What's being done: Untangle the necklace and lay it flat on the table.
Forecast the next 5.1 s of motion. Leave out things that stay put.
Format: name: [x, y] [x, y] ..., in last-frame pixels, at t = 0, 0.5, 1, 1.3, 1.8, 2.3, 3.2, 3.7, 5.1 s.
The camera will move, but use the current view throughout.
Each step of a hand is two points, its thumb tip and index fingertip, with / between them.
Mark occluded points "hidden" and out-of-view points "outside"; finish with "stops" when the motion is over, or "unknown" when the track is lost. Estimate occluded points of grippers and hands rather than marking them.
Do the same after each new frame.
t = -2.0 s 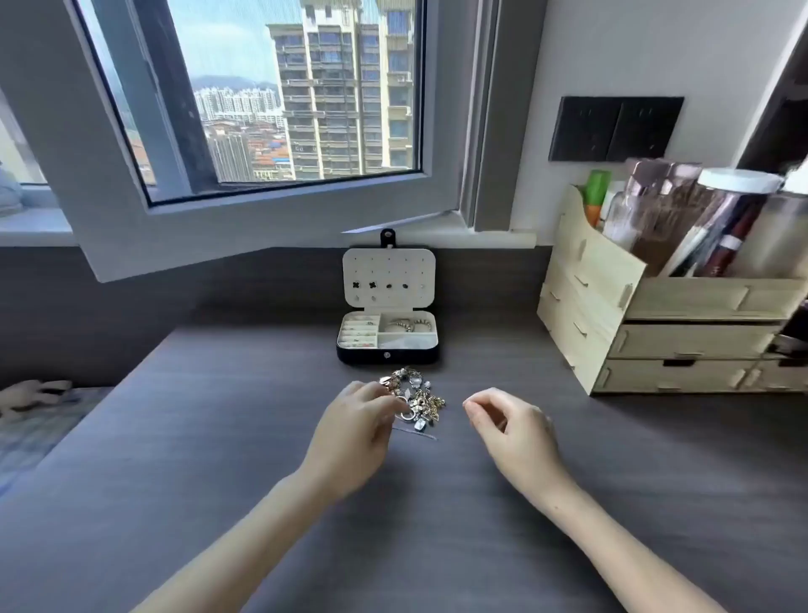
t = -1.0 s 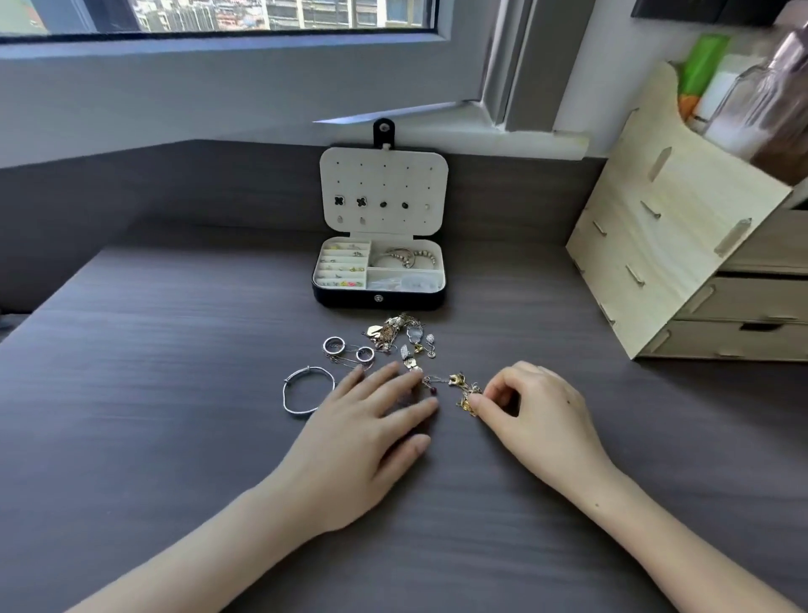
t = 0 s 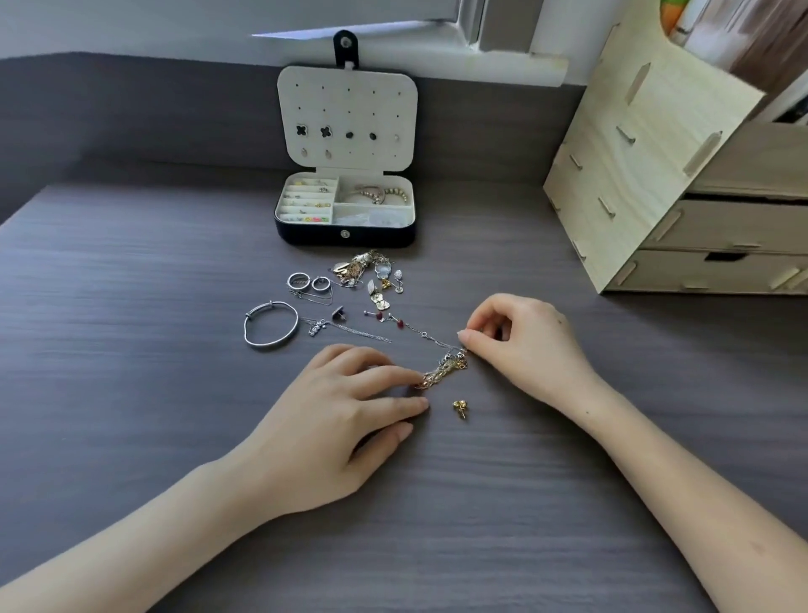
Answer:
gold chain necklace: [442, 370] [460, 352] [439, 390] [427, 402] [416, 388] [448, 406] [422, 385] [416, 383] hidden
thin silver chain necklace: [442, 345] [442, 347] [428, 376] [431, 367] [405, 364] [405, 374] [414, 365] [419, 366] hidden
small gold earring: [461, 408] [467, 405] [444, 293] [437, 297] stops
left hand: [408, 421]/[424, 407] [431, 370]/[445, 365] [405, 414]/[436, 417] [411, 388]/[433, 386] [376, 381]/[367, 361] [359, 406]/[406, 386] [330, 411]/[397, 401] [330, 412]/[392, 407] [425, 305]/[422, 309]
right hand: [458, 330]/[469, 334] [451, 414]/[477, 407] [435, 295]/[443, 287] [437, 368]/[454, 362] [474, 420]/[508, 424] [400, 368]/[397, 360] [432, 341]/[438, 350] [444, 325]/[428, 323] [358, 401]/[368, 406]

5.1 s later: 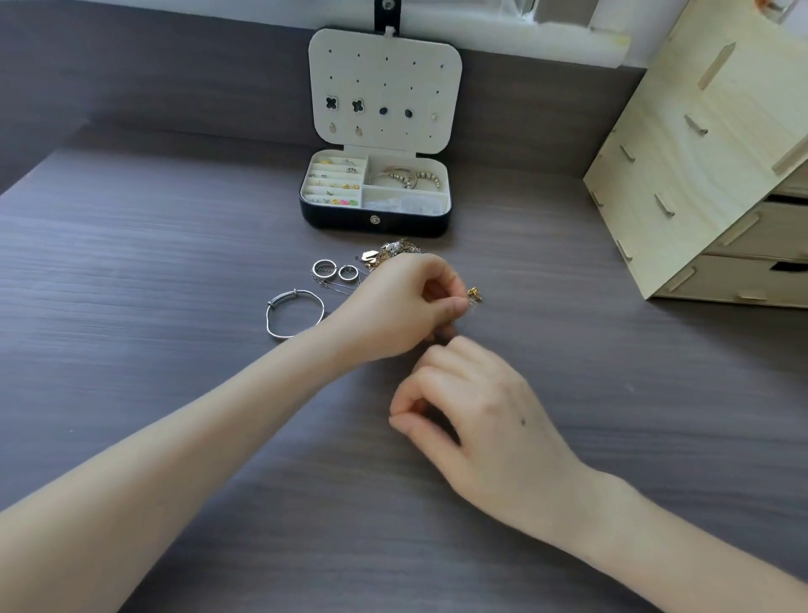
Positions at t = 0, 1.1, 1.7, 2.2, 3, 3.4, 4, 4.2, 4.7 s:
gold chain necklace: hidden [422, 405] [425, 415] [413, 430] [418, 425] [428, 422] [430, 449] [432, 448] [424, 447]
thin silver chain necklace: hidden [451, 444] [447, 471] [424, 448] [395, 395] [439, 443] [444, 444] [446, 443] [428, 465]
left hand: [463, 303]/[462, 308] [366, 325]/[396, 335] [340, 390]/[390, 401] [303, 444]/[383, 476] [399, 455]/[387, 476] [446, 488]/[432, 486] [412, 505]/[424, 499] [419, 505]/[424, 502] [419, 499]/[395, 497]
right hand: [393, 409]/[402, 414] [479, 489]/[492, 501] [467, 427]/[469, 417] [431, 465]/[444, 448] [415, 513]/[401, 511] [454, 492]/[449, 482] [446, 506]/[464, 499] [449, 509]/[470, 517] [450, 506]/[469, 512]

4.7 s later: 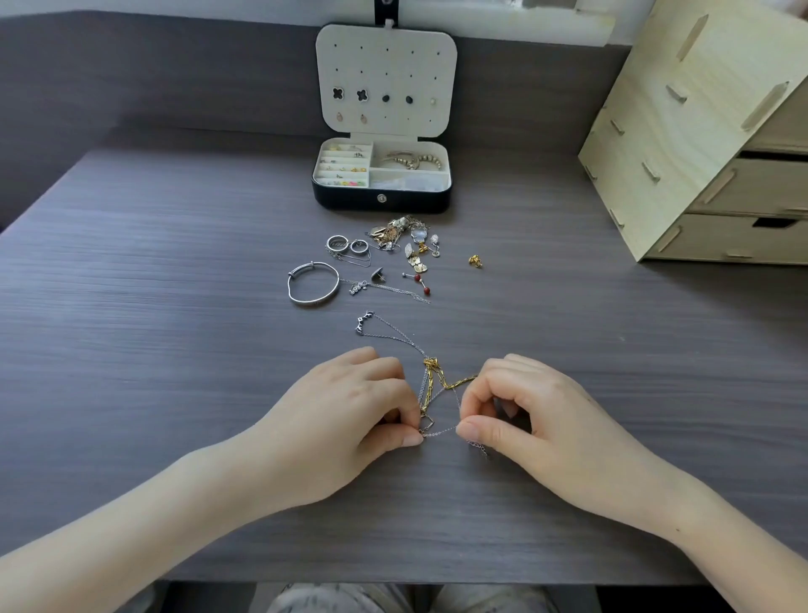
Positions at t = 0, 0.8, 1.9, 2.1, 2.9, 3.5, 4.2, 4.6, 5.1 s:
gold chain necklace: [432, 383] [433, 386] [422, 386] [421, 391] [413, 410] [422, 387] [415, 404] [421, 388] [450, 360]
thin silver chain necklace: [436, 394] [453, 399] [418, 395] [428, 400] [442, 415] [437, 401] [439, 401] [441, 391] [449, 394]
left hand: [429, 428]/[408, 432] [413, 430]/[409, 415] [421, 394]/[411, 389] [395, 397]/[407, 390] [368, 378]/[428, 395] [367, 379]/[425, 398] [377, 352]/[399, 351] [402, 337]/[405, 331] [445, 358]/[436, 357]
right hand: [455, 426]/[472, 432] [498, 389]/[501, 402] [429, 393]/[438, 401] [441, 381]/[446, 393] [406, 374]/[421, 368] [451, 333]/[459, 340] [427, 354]/[436, 363] [447, 343]/[451, 350] [449, 339]/[448, 346]

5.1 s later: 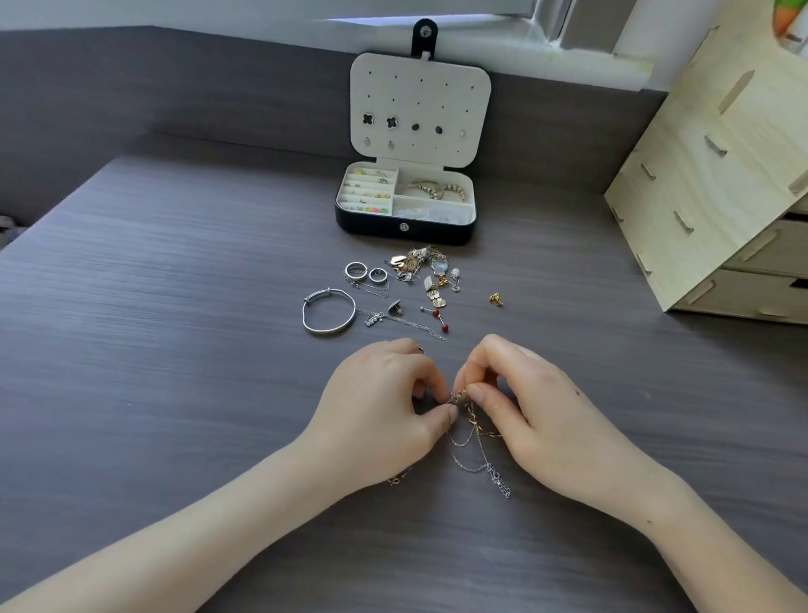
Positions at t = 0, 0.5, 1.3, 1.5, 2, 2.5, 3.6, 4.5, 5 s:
gold chain necklace: [468, 411] [438, 407] [443, 405] [487, 412] [446, 375] [454, 371] [448, 383] [454, 386] [452, 395]
thin silver chain necklace: [465, 445] [456, 428] [446, 424] [440, 410] [443, 409] [447, 408] [441, 397] [453, 395] [448, 398]
left hand: [461, 404]/[452, 402] [433, 390]/[426, 396] [417, 392]/[431, 377] [431, 358]/[427, 365] [435, 341]/[411, 382] [432, 338]/[420, 385] [432, 333]/[445, 379] [432, 325]/[454, 366] [433, 317]/[444, 386]
right hand: [468, 386]/[467, 393] [475, 394]/[471, 397] [452, 406]/[456, 416] [451, 407]/[451, 416] [453, 369]/[452, 395] [470, 358]/[465, 402] [462, 381]/[458, 405] [489, 338]/[481, 347] [473, 341]/[465, 345]

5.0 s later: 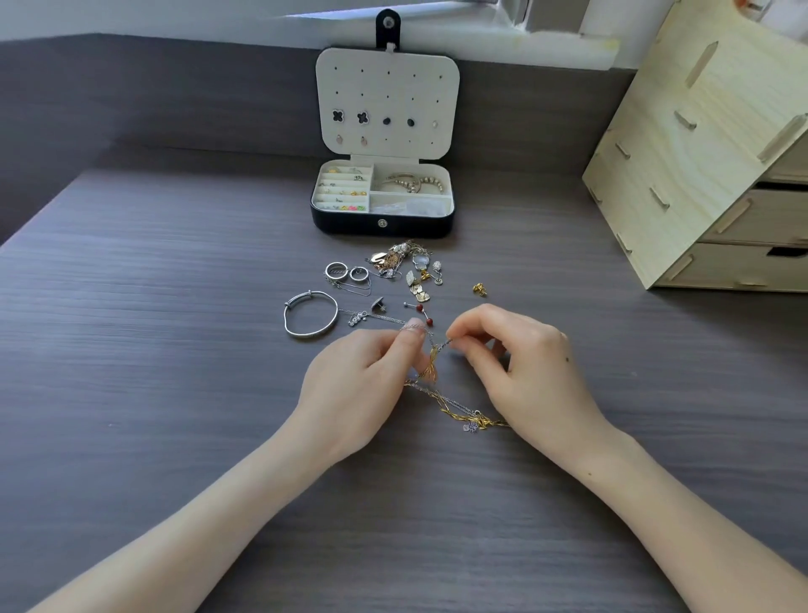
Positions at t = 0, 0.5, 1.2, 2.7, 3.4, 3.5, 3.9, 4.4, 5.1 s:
gold chain necklace: [439, 389] [427, 364] [429, 356] [471, 392] [420, 377] [416, 378] [431, 372] [470, 392] [448, 393]
thin silver chain necklace: [436, 392] [421, 345] [422, 368] [435, 374] [418, 369] [410, 368] [417, 368] [423, 373] [418, 376]
left hand: [415, 313]/[431, 380] [412, 310]/[438, 369] [410, 309]/[443, 358] [413, 326]/[430, 367] [404, 349]/[433, 347] [403, 350]/[440, 340] [404, 345]/[440, 333] [402, 343]/[434, 324] [389, 342]/[415, 330]
right hand: [457, 333]/[449, 338] [421, 378]/[439, 356] [417, 374]/[435, 379] [451, 348]/[453, 358] [425, 378]/[423, 387] [427, 385]/[422, 393] [432, 375]/[435, 381] [438, 336]/[436, 345] [452, 384]/[454, 397]

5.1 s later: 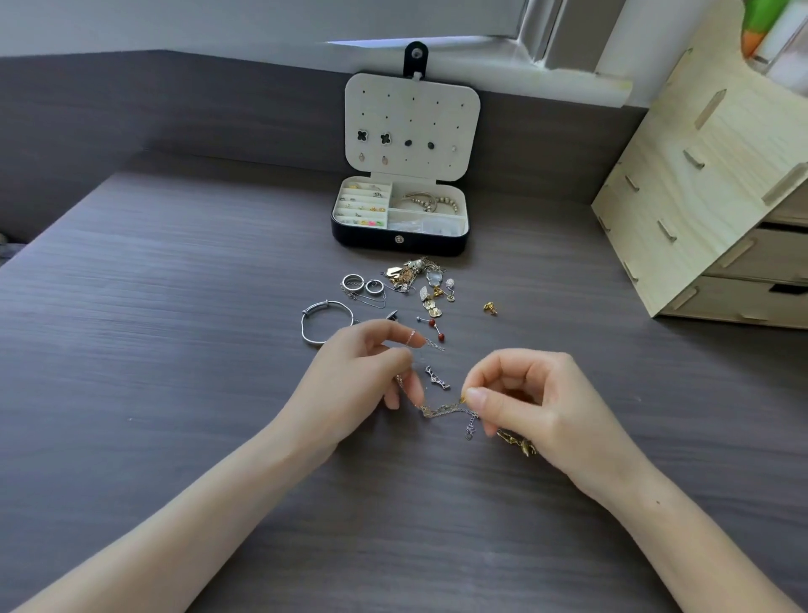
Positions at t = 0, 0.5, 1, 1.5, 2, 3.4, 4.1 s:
gold chain necklace: [461, 407] [401, 480] [427, 472] [432, 477] [439, 470] [442, 465] [444, 463]
thin silver chain necklace: [429, 389] [375, 452] [353, 447] [402, 455] [411, 442] [442, 453] [450, 460]
left hand: [403, 355]/[428, 344] [338, 419]/[357, 416] [300, 432]/[320, 430] [383, 443]/[389, 445] [386, 431]/[390, 433] [399, 417]/[399, 427] [402, 438]/[400, 455]
right hand: [465, 399]/[467, 411] [437, 503]/[429, 508] [470, 443]/[487, 450] [442, 438]/[444, 429] [421, 426]/[434, 436] [419, 411]/[414, 416] [402, 424]/[414, 425]

